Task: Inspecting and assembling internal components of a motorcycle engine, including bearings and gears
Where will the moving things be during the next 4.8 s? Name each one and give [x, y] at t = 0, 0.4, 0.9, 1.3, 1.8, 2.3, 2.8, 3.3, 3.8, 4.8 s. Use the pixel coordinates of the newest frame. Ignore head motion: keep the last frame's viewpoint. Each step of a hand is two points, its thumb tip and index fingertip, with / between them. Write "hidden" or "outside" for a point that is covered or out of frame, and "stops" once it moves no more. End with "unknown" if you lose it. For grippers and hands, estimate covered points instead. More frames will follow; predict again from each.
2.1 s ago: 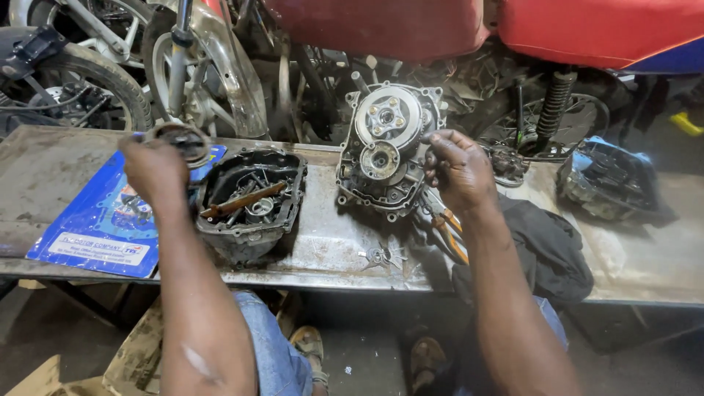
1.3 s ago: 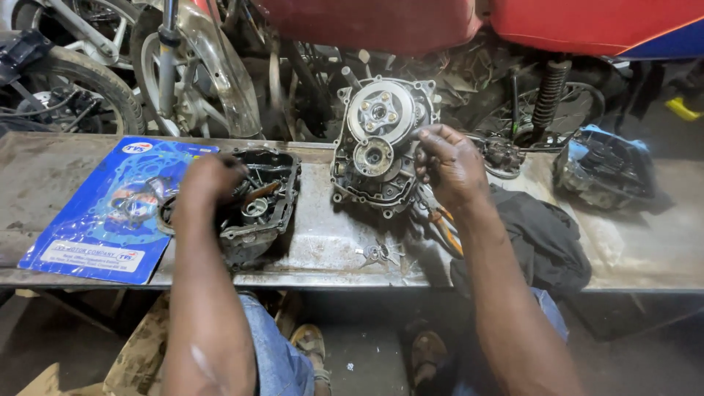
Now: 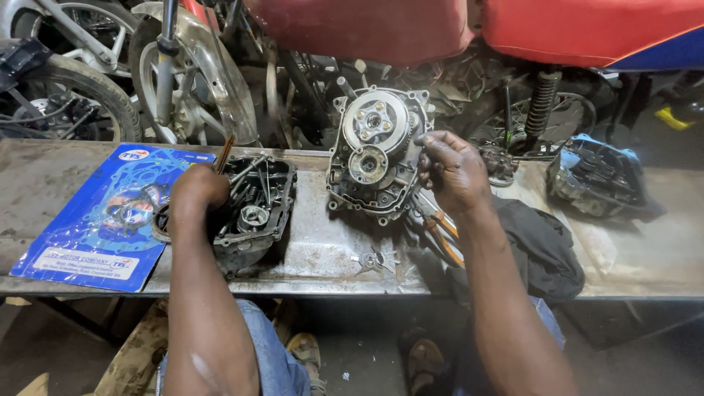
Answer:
long brown chain guide strip: [223, 157] [228, 148] [215, 125] [221, 168] [248, 190] [235, 207] stops
bunch of long steel engine studs: [245, 171] [236, 149] [210, 130] [204, 154] [198, 183] [191, 212] stops
small silver piston: [253, 217] [253, 217] [253, 217] [253, 217] [253, 217] [259, 199] [264, 181] hidden hidden [273, 177]
left hand: [221, 184]/[217, 181] [235, 176]/[225, 171] [224, 152]/[226, 149] [210, 186]/[210, 188] [240, 197]/[232, 197] [248, 199]/[243, 203] [224, 171]/[228, 171] [267, 185]/[271, 164] [262, 177]/[257, 170] [355, 162]/[357, 171]
right hand: [426, 138]/[420, 138] [425, 136]/[421, 137] [426, 139]/[421, 139] [426, 138]/[420, 139] [427, 138]/[421, 138] [427, 139]/[422, 138] [422, 139]/[418, 139] [421, 142]/[416, 141] [398, 160]/[397, 161] [377, 164]/[384, 184]

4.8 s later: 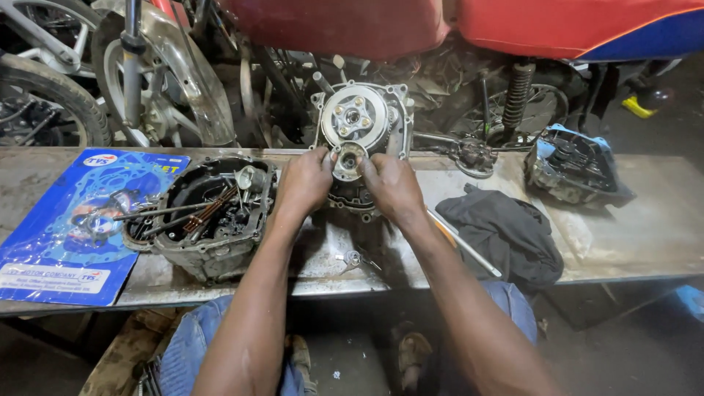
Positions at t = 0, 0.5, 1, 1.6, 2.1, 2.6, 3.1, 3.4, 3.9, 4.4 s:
left hand: [336, 162]/[337, 171] [334, 165]/[336, 176] [334, 164]/[335, 173] [331, 168]/[334, 177] [330, 162]/[333, 169] [334, 158]/[335, 165] [332, 165]/[334, 164] [334, 168]/[337, 174] [288, 171]/[285, 171] [241, 218]/[237, 216]

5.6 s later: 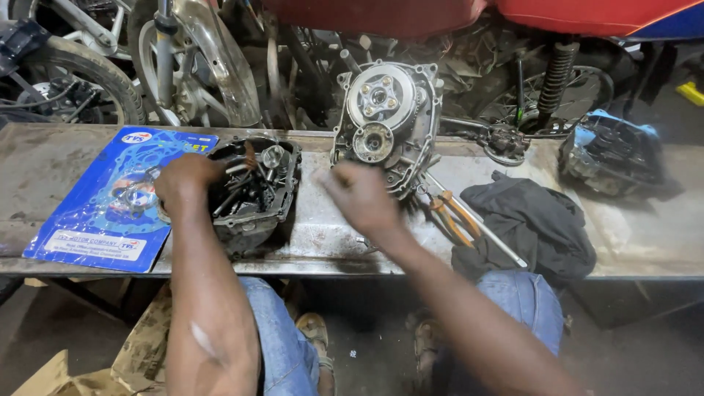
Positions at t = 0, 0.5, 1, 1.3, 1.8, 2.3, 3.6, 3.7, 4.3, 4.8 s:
dark engine cover holding bolts: [249, 194] [270, 186] [270, 180] [261, 180] [265, 174] [262, 176] [260, 181] [256, 181] [255, 176] [250, 176]
long brown chain guide strip: [250, 157] [283, 157] hidden hidden hidden hidden hidden hidden hidden hidden
bunch of long steel engine studs: [233, 166] [257, 166] [262, 176] [253, 184] [242, 230] [243, 239] [255, 208] [252, 206] [242, 234] [237, 231]
small silver piston: [273, 157] [304, 164] stops
left hand: [223, 168]/[203, 174] [219, 152]/[224, 145] [245, 139]/[235, 133] [197, 112]/[214, 118] [211, 120]/[217, 117] [195, 114]/[220, 120] [171, 107]/[215, 111] [170, 107]/[213, 111] [167, 104]/[216, 107] [172, 99]/[218, 106]
right hand: [320, 183]/[328, 195] [308, 218]/[306, 228] [295, 215]/[298, 214] [301, 204]/[304, 203] [244, 200]/[234, 182] [239, 187]/[233, 187] [330, 207]/[333, 201] [311, 194]/[311, 189] [266, 197]/[253, 193] [247, 180]/[245, 178]

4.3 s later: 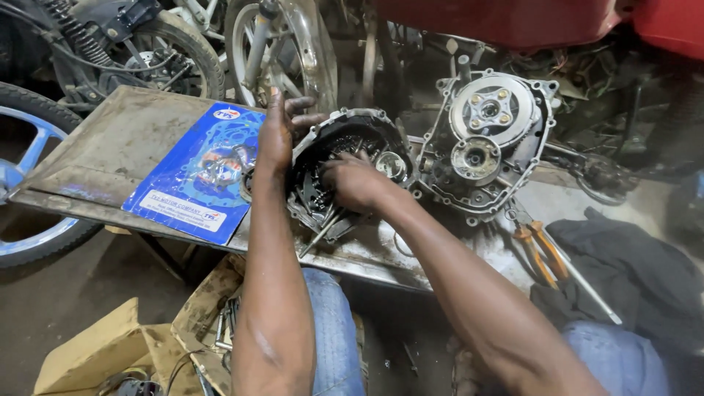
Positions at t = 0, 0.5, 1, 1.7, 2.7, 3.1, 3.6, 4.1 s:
bunch of long steel engine studs: [323, 229] [325, 226] [321, 230] [337, 204] [330, 222] [325, 228] [336, 206] [329, 225]
left hand: [274, 89]/[313, 97] [282, 85]/[316, 96] [281, 85]/[320, 97] [279, 82]/[319, 96] [284, 86]/[321, 98] [289, 86]/[324, 99] [285, 82]/[320, 98] [286, 80]/[324, 94]
right hand: [342, 193]/[330, 187] [326, 172]/[324, 170] [315, 170]/[320, 176] [366, 142]/[367, 128] [332, 168]/[330, 167] [323, 164]/[329, 168] [356, 135]/[356, 132] [319, 185]/[317, 185]

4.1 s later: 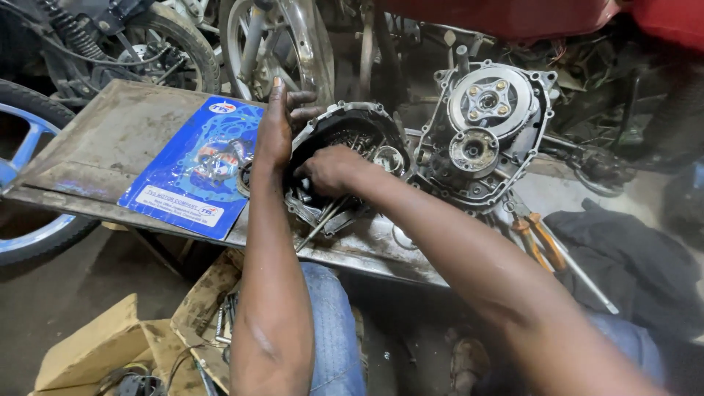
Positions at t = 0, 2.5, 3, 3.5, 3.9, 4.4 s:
dark engine cover holding bolts: [344, 167] [353, 168] [354, 171] [358, 171] [369, 172] [369, 172]
bunch of long steel engine studs: [324, 220] [375, 194] [379, 198] [385, 199] [419, 201] [419, 201]
small silver piston: [387, 161] [402, 169] [404, 172] stops
black and yellow screwdriver: hidden hidden hidden hidden [306, 168] [421, 154]
right hand: [315, 179]/[313, 179] [424, 179]/[412, 172] [424, 177]/[414, 169] [435, 172]/[426, 174] [435, 202]/[391, 163] [406, 193]/[403, 205]

